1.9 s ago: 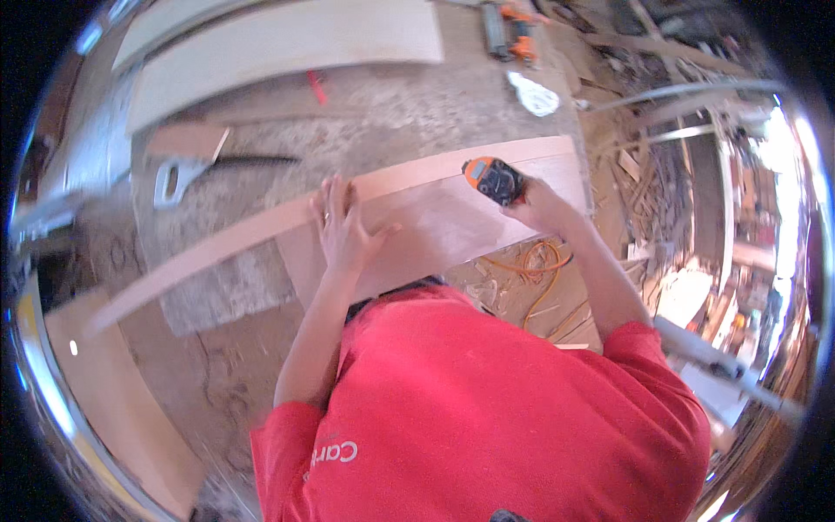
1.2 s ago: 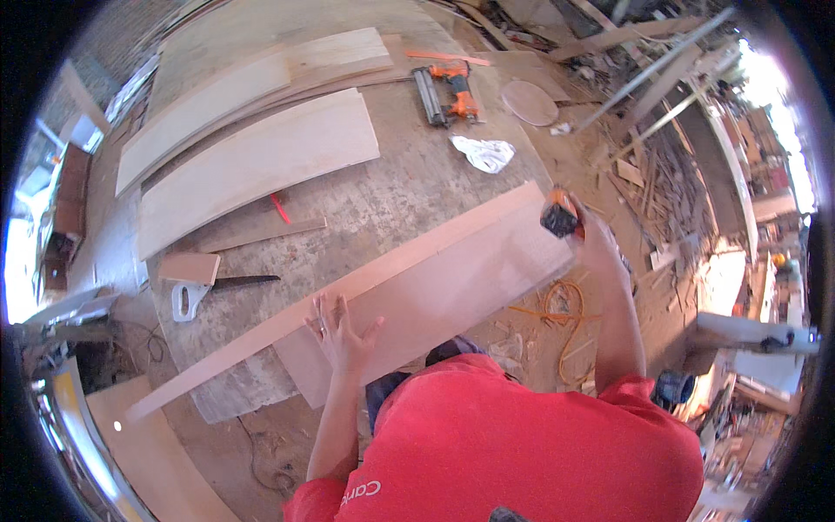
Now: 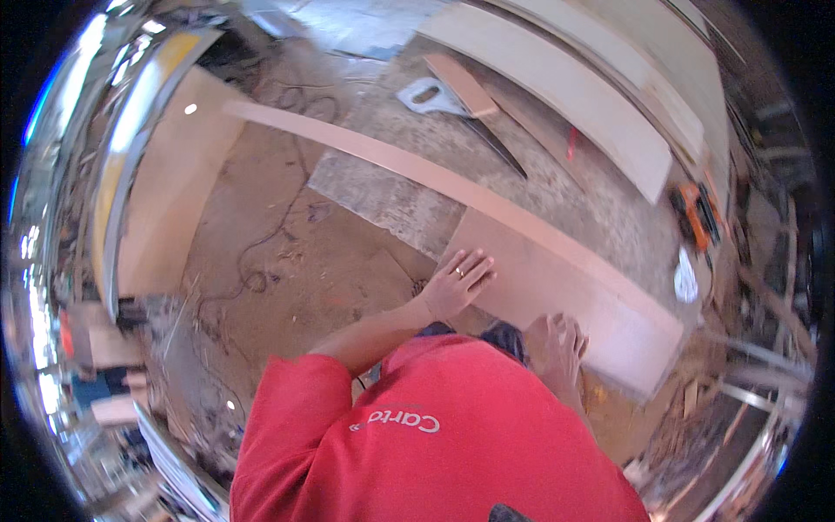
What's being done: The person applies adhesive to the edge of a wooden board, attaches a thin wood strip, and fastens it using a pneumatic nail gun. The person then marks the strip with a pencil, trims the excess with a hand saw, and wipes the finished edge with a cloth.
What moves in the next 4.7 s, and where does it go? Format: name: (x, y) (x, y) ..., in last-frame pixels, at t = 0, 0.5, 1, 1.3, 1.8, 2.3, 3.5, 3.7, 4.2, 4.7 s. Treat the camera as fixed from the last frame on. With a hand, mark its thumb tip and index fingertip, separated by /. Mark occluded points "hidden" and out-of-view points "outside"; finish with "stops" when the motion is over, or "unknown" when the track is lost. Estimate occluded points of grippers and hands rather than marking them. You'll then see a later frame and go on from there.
wide plywood board: (561, 298) (592, 303) (626, 313) (619, 327) (536, 281) (535, 257) (480, 247) stops
long wood strip: (457, 189) (533, 223) (547, 250) (499, 265) (424, 254) (410, 240) (363, 218) stops
red pencil: (571, 145) (571, 145) (571, 145) (571, 145) (571, 145) (571, 145) (431, 259) (368, 251) (372, 249) (376, 247)
short flat wooden stick: (538, 141) (538, 141) (538, 141) (538, 141) (538, 141) (538, 141) (450, 197) (395, 199) (402, 204) (403, 207)
left hand: (475, 291)/(495, 273) (467, 267)/(489, 251) (496, 234)/(488, 211) (493, 206)/(476, 178) (478, 193)/(468, 177) (436, 179)/(434, 162) (412, 173)/(417, 143) (403, 206)/(419, 161) (391, 225)/(422, 176) (389, 222)/(421, 178)
right hand: (540, 351)/(553, 317) (553, 320)/(570, 308) (582, 298)/(601, 297) (586, 289)/(604, 290) (542, 239)/(563, 262) (576, 176)/(578, 180) (423, 258)/(443, 262) (370, 252)/(386, 256) (366, 244)/(381, 250) (363, 242)/(378, 250)

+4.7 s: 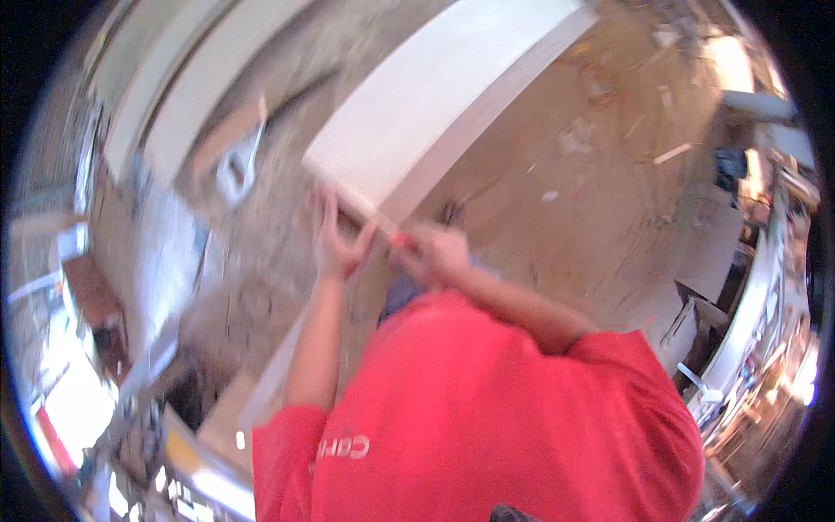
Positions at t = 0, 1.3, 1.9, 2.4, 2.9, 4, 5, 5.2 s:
wide plywood board: (437, 98) (437, 98) (437, 98) (437, 98) (437, 98) (437, 98) (437, 98) (390, 88)
long wood strip: (372, 241) (372, 241) (372, 241) (372, 241) (372, 241) (372, 241) (367, 270) (355, 271)
hand saw with pale handle: (258, 137) (258, 137) (258, 137) (258, 137) (258, 137) (258, 137) (262, 142) (208, 238)
red pencil: (403, 240) (411, 219) (407, 209) (395, 240) (384, 215) (481, 157) (371, 17) (371, 17)
short flat wooden stick: (359, 206) (369, 222) (371, 222) (361, 216) (368, 222) (404, 124) (304, 36) (304, 36)
right hand: (396, 257)/(406, 241) (406, 226)/(403, 213) (411, 234)/(418, 217) (405, 254)/(399, 227) (399, 228)/(398, 221) (456, 183)/(467, 178) (237, 220)/(227, 189) (213, 253)/(200, 221)

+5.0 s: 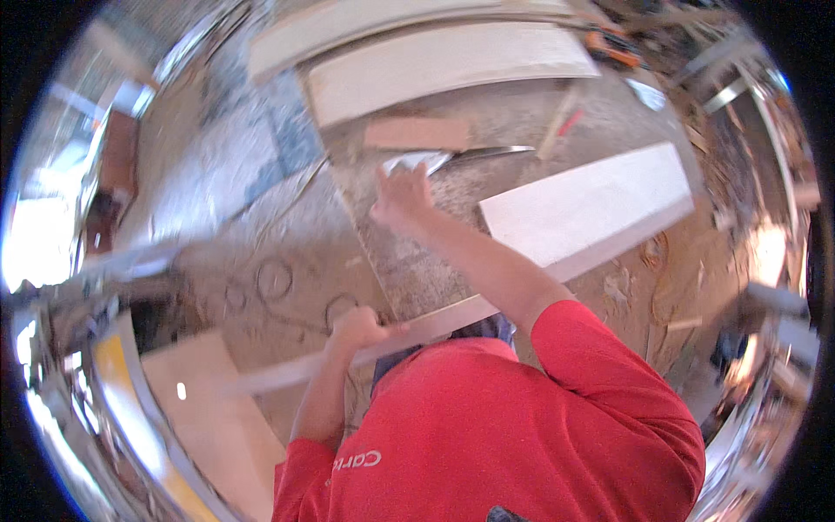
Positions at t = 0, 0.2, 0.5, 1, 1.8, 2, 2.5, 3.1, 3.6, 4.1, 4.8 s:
wide plywood board: (587, 202) (585, 197) (602, 205) (514, 231) (460, 253) (462, 252) (433, 264) (435, 275) (410, 245) (416, 226) (391, 230)
long wood strip: (450, 317) (438, 314) (467, 290) (373, 299) (360, 321) (366, 318) (368, 320) (378, 333) (357, 296) (352, 276) (349, 281)
hand saw with pale handle: (444, 159) (357, 203) (492, 199) (653, 406) (406, 357) (383, 370) (382, 364) (388, 357) (373, 316) (366, 299) (361, 307)
left hand: (403, 328)/(370, 334) (408, 326)/(386, 325) (400, 319)/(385, 314) (305, 317)/(294, 319) (329, 339)/(323, 338) (357, 327)/(345, 323) (366, 325)/(344, 318) (378, 338)/(357, 337) (357, 301)/(336, 304) (353, 296)/(333, 276) (342, 297)/(333, 281)
right hand: (377, 206)/(382, 172) (355, 221)/(361, 183) (513, 222)/(539, 193) (641, 419)/(645, 412) (420, 412)/(434, 388) (393, 408)/(401, 384) (382, 405)/(394, 382) (387, 395)/(399, 371) (381, 355)/(388, 331) (373, 338)/(381, 313) (361, 351)/(373, 326)

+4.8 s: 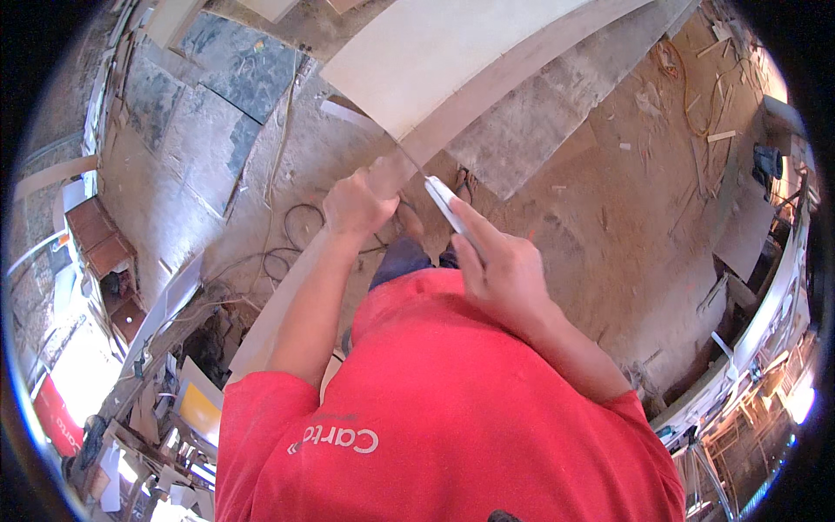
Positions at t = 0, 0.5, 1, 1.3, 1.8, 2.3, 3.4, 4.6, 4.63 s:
hand saw with pale handle: (433, 185) (425, 177) (438, 196) (405, 150) (407, 155) (416, 163) (479, 232) (423, 168) (438, 185)
right hand: (462, 243)/(461, 202) (450, 228)/(451, 192) (463, 247)/(463, 209) (429, 193)/(427, 160) (434, 202)/(434, 170) (445, 219)/(446, 183) (494, 274)/(491, 236) (454, 221)/(452, 185) (470, 241)/(467, 203)

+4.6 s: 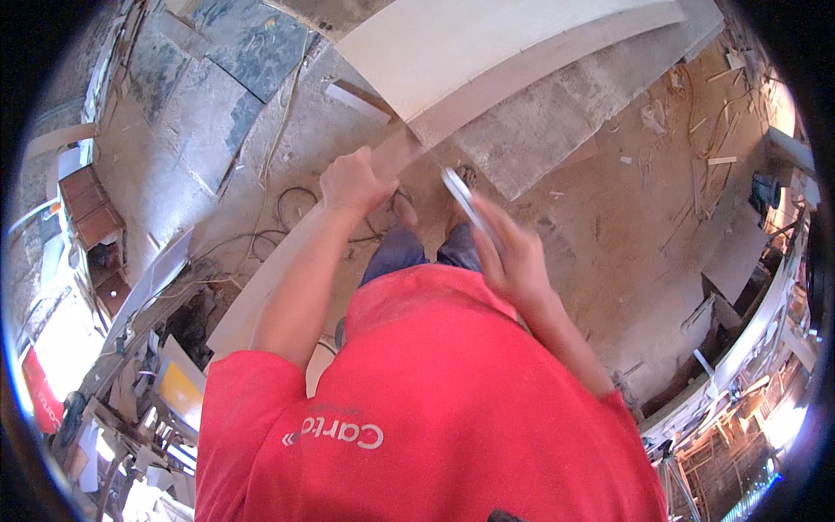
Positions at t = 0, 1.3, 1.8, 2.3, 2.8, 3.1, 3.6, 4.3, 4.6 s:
long wood strip: (394, 154) (389, 146) (389, 145) (388, 144) (388, 145) (385, 146) (259, 246) (211, 132) (222, 105)
hand saw with pale handle: (451, 180) (429, 144) (427, 142) (432, 150) (492, 224) (433, 152) (492, 237) outside outside
left hand: (391, 178)/(370, 162) (390, 173)/(367, 158) (390, 174)/(367, 161) (385, 172)/(365, 160) (385, 169)/(364, 158) (383, 173)/(364, 161) (334, 158)/(318, 146) (234, 120)/(226, 113) (244, 104)/(232, 104)
right hand: (477, 239)/(479, 201) (455, 197)/(456, 161) (455, 199)/(454, 164) (453, 199)/(454, 162) (511, 275)/(512, 236) (460, 201)/(457, 169) (559, 288)/(534, 253) outside outside

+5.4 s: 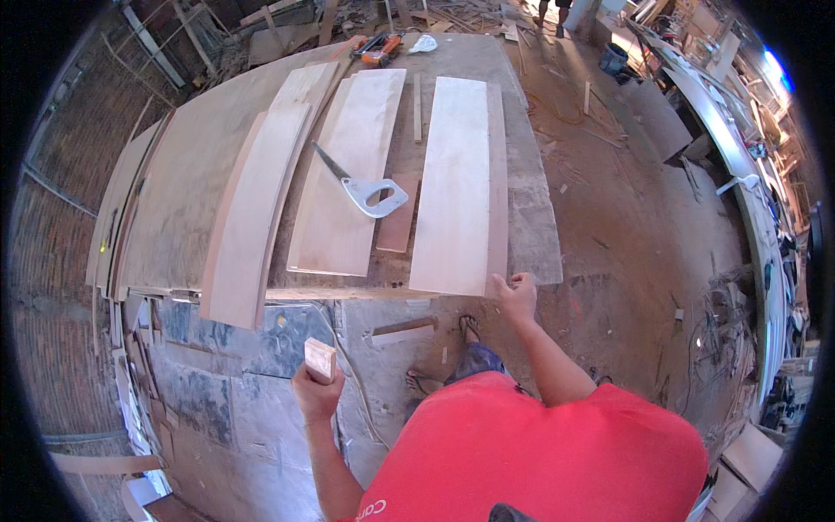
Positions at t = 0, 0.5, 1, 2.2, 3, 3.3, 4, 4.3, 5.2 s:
wide plywood board: (457, 180) (465, 178) (454, 175) (234, 203) stops
long wood strip: (321, 372) (319, 386) (309, 392) (236, 328) (502, 269) (517, 288) (533, 297) (594, 286) (622, 218)
left hand: (338, 367)/(327, 365) (333, 360)/(320, 357) (300, 338)/(291, 351) (247, 313)/(239, 319) (507, 236)/(462, 202) (513, 296)/(484, 288) (394, 276)/(375, 257) (566, 252)/(547, 229) (626, 176)/(616, 155)
right hand: (496, 277)/(517, 275) (499, 261)/(492, 259) (516, 236)/(500, 221) (312, 359)/(316, 348) (487, 290)/(478, 290) (600, 250)/(584, 249) (645, 326)/(636, 321) (651, 328)/(641, 330) (650, 272)/(642, 271)

